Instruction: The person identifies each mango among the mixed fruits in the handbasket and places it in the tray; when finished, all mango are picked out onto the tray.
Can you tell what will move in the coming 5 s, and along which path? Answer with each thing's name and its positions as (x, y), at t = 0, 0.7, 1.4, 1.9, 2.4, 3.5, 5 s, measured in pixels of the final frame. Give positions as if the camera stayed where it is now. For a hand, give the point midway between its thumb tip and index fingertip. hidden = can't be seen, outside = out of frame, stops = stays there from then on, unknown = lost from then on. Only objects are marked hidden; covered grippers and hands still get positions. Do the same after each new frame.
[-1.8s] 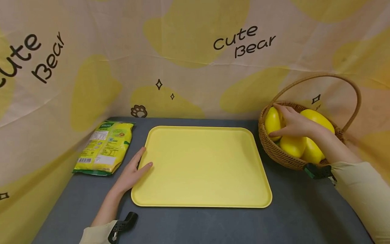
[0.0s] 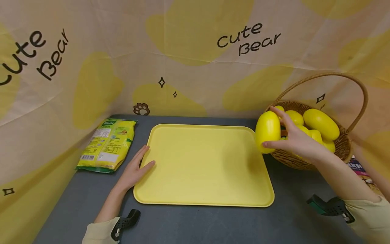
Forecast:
yellow mango: (268, 132) (210, 144) (179, 140) (171, 138) stops
right hand: (266, 124) (205, 138) (175, 134) (167, 132) (165, 132) (167, 133) (235, 149)

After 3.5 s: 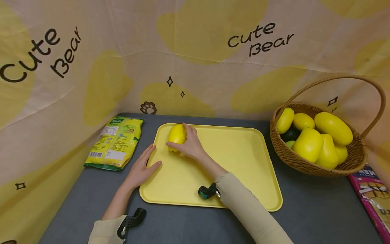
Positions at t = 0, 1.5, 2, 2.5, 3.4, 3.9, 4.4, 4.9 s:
yellow mango: (308, 146) (308, 146) (308, 146) (308, 145) (308, 143) (312, 132) (281, 129) (242, 138)
right hand: (174, 133) (244, 152) (291, 135) (307, 134) (306, 131) (310, 117) (280, 114) (235, 122)

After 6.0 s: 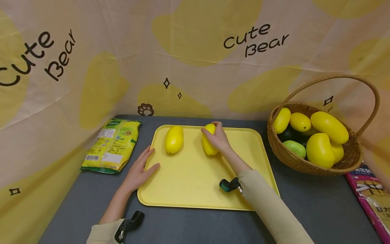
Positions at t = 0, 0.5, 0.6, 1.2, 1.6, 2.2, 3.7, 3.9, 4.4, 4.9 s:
yellow mango: (210, 140) (206, 140) stops
right hand: (205, 127) (203, 128) (203, 128) (202, 132) (200, 138) (200, 137) (243, 144) (260, 140) (299, 133) (311, 140)

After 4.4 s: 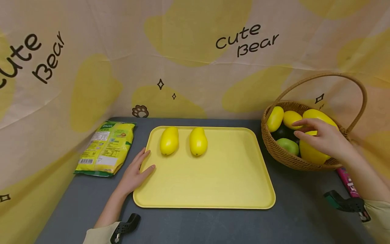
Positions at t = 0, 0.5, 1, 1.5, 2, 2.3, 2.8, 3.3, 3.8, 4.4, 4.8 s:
yellow mango: (313, 148) (313, 146) (311, 146) (310, 144) (297, 131) (285, 126) (258, 131) (235, 138) (225, 141) (222, 141) (222, 141)
right hand: (292, 130) (304, 137) (301, 143) (301, 138) (294, 122) (286, 116) (259, 121) (234, 130) (223, 134) stops

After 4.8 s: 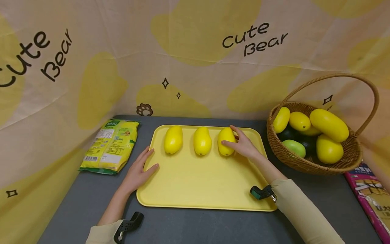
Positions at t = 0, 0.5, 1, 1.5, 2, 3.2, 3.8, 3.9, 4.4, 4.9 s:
yellow mango: (329, 125) (329, 125) (329, 125) (329, 125) (329, 125) (328, 123) (323, 122) (322, 123) (320, 129) (318, 129)
right hand: (225, 133) (225, 134) (226, 134) (235, 135) (249, 136) (322, 117) (319, 117) (318, 117) (318, 125) (317, 124)

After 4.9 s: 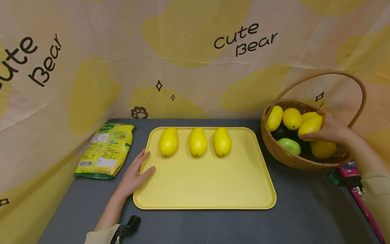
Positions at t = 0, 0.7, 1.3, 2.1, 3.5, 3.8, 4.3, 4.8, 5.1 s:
yellow mango: (311, 127) (308, 123) (254, 152) (245, 157) (244, 144) stops
right hand: (310, 122) (309, 118) (252, 151) (241, 154) (243, 145) (244, 148) (247, 153) (267, 145) (280, 127)

